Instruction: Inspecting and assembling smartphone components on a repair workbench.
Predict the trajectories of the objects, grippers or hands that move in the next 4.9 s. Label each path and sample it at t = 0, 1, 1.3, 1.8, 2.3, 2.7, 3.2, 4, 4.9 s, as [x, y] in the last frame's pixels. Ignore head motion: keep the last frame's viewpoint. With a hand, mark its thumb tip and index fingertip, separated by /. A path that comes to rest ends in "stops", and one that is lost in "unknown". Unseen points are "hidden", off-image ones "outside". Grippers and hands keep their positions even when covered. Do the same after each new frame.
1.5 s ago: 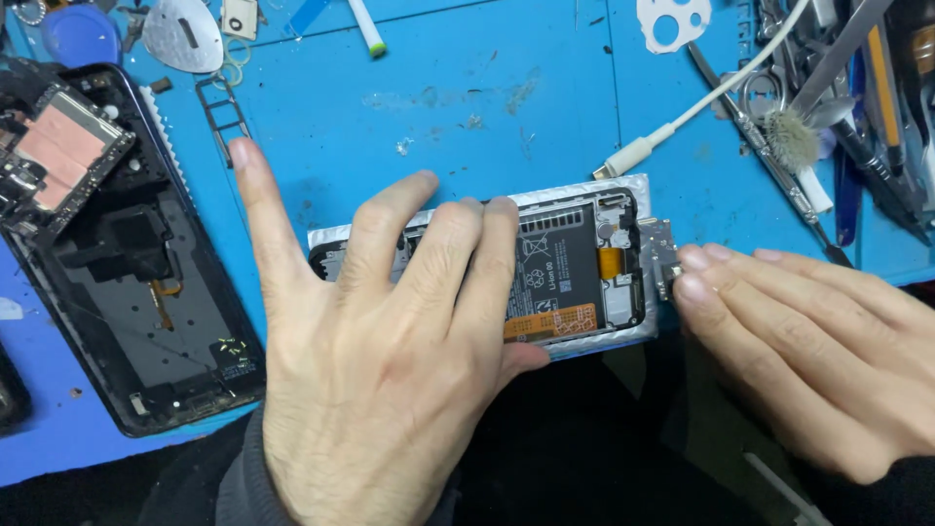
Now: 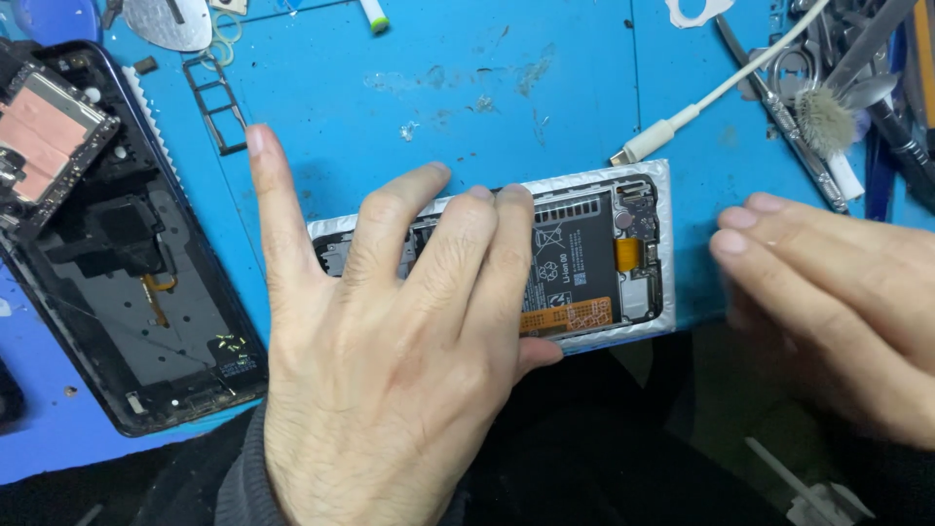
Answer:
small charging-port circuit board: hidden [640, 230] [633, 219] [649, 214] [645, 210] [655, 205] [669, 205] stops
white cleaning brush: [833, 143] [833, 143] [833, 143] [833, 143] [833, 143] [833, 143] [833, 143] [858, 118] [746, 221]
left hand: [540, 365]/[512, 183] [544, 358]/[513, 185] [545, 350]/[521, 181] [542, 297]/[612, 224] [537, 295]/[616, 238] [537, 299]/[619, 233] [554, 297]/[644, 213] [553, 307]/[661, 229] [561, 310]/[663, 226]
right hand: [741, 290]/[702, 237] [707, 307]/[657, 262] [718, 295]/[656, 253] [711, 285]/[663, 250] [708, 295]/[668, 240] [671, 312]/[657, 247] [665, 357]/[689, 234] [849, 170]/[880, 142] [805, 238]/[758, 202]

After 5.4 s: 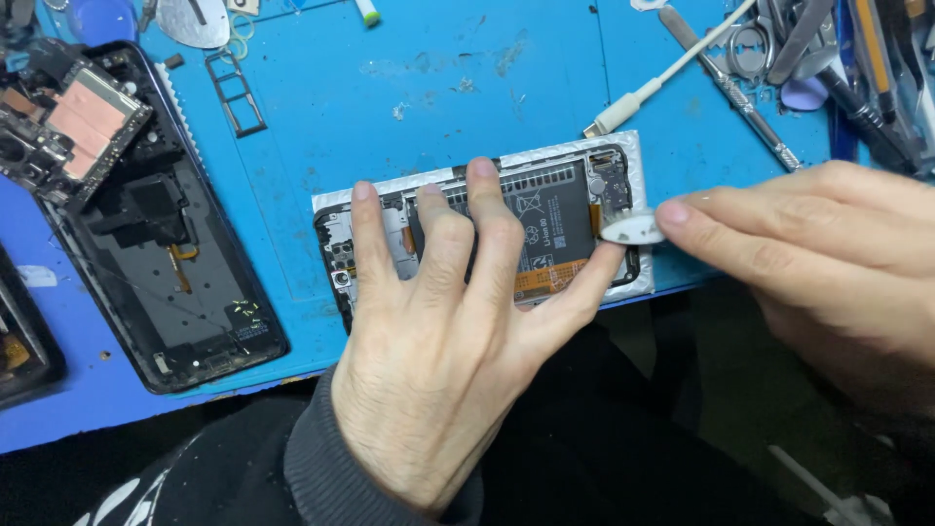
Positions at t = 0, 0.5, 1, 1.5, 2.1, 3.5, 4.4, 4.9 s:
white cleaning brush: [656, 226] [721, 224] [836, 150] [828, 158] stops
black loudspeaker module: [152, 213] [152, 213] [152, 213] [152, 213] [152, 213] [152, 213] [146, 194] [287, 128]
left hand: [541, 293]/[614, 215] [541, 296]/[622, 217] [535, 288]/[623, 217] [539, 291]/[624, 218] [538, 289]/[625, 223] outside outside/[265, 511] outside/[279, 513]
right hand: [761, 243]/[672, 197] [795, 231]/[729, 204] [847, 200]/[852, 132] [709, 277]/[723, 263] [713, 295]/[710, 284] [456, 179]/[382, 100] [148, 225]/[25, 217] [163, 197]/[94, 188]

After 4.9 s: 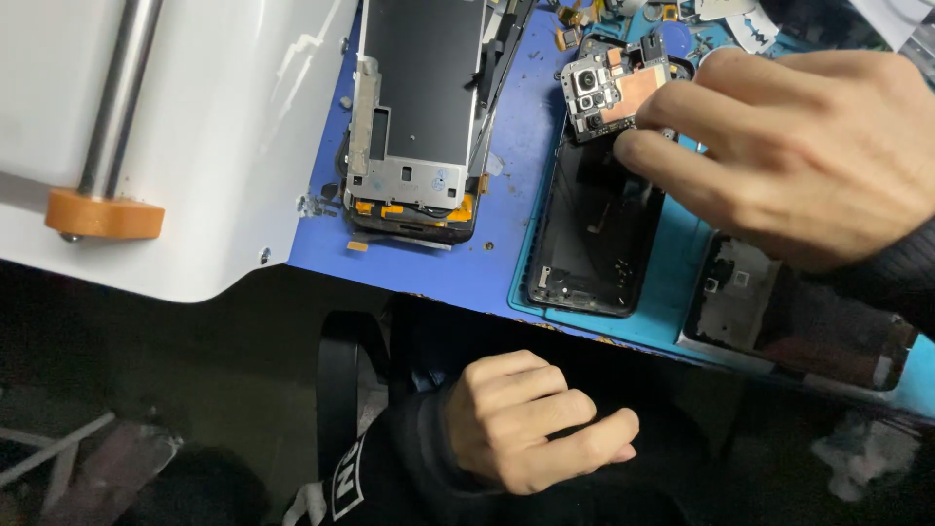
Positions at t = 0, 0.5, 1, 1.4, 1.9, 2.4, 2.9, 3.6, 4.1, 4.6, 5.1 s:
black loudspeaker module: [723, 159] [857, 173] [934, 390] outside outside [895, 397] [927, 427] [854, 382] [836, 383] [837, 383] [849, 383]
left hand: [621, 447]/[622, 420] [637, 457]/[694, 443] outside outside [919, 398]/outside [905, 398]/outside [887, 399]/outside [882, 406]/outside [885, 406]/outside [882, 407]/outside [882, 410]/outside
right hand: [680, 159]/[645, 130] [872, 215]/[878, 172] outside outside outside [920, 439]/outside outside [920, 429]/outside [914, 429]/[920, 397] [912, 428]/[918, 399] [928, 431]/outside

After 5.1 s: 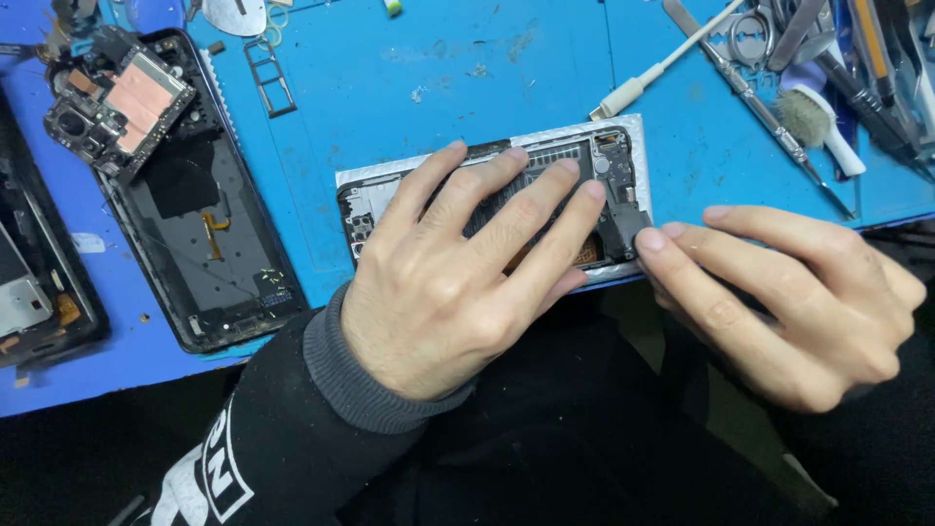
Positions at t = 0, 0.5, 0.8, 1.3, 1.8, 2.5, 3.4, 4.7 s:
black loudspeaker module: [625, 229] [760, 166] [722, 205] [699, 229] [685, 214] [635, 234] [629, 237] [628, 241]
left hand: [574, 275]/[593, 181] [608, 276]/[622, 176] [640, 266]/[692, 195] [586, 307]/[625, 184] [585, 289]/[608, 192] stops
right hand: [675, 260]/[649, 230] [824, 153]/[829, 168] [762, 179]/[752, 190] [729, 264]/[746, 228] [696, 250]/[711, 218] [659, 276]/[661, 238] [660, 277]/[650, 241] [662, 273]/[659, 244]

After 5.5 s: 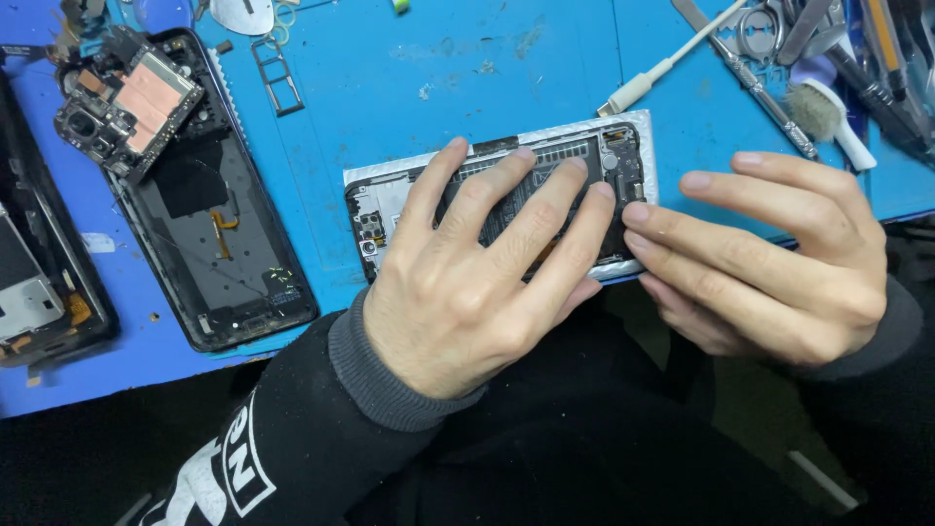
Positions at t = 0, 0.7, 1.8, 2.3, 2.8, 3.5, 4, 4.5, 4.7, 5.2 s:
left hand: [585, 278]/[601, 187] [585, 278]/[603, 190] [561, 288]/[598, 244] [568, 281]/[615, 232] [579, 277]/[621, 241] [602, 280]/[627, 221] [586, 277]/[636, 235] [586, 276]/[619, 237] [588, 280]/[614, 236] [580, 283]/[606, 242]
right hand: [666, 267]/[643, 232] [660, 260]/[644, 234] [636, 270]/[632, 237] [639, 266]/[633, 237] [663, 287]/[644, 245] [667, 299]/[641, 260] [686, 285]/[665, 251] [675, 248]/[640, 223] [671, 244]/[649, 219] [660, 236]/[627, 204]

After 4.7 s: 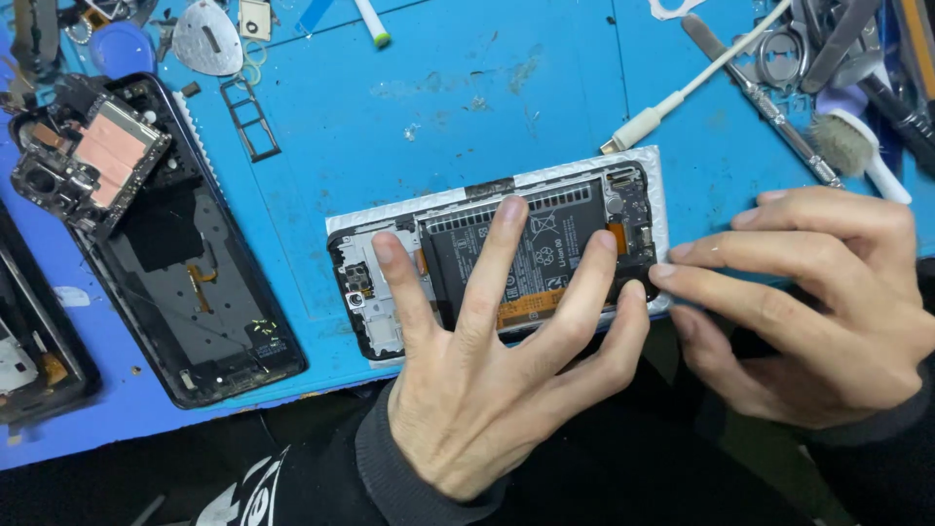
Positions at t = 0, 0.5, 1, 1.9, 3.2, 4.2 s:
left hand: [595, 334]/[625, 291] [587, 339]/[616, 299] [596, 342]/[621, 296] [590, 346]/[621, 300] [594, 353]/[612, 304] [590, 340]/[596, 322]
right hand: [687, 291]/[664, 270] [676, 285]/[640, 256] [678, 287]/[639, 254] [674, 292]/[633, 255] [709, 301]/[630, 255] [740, 288]/[687, 246]

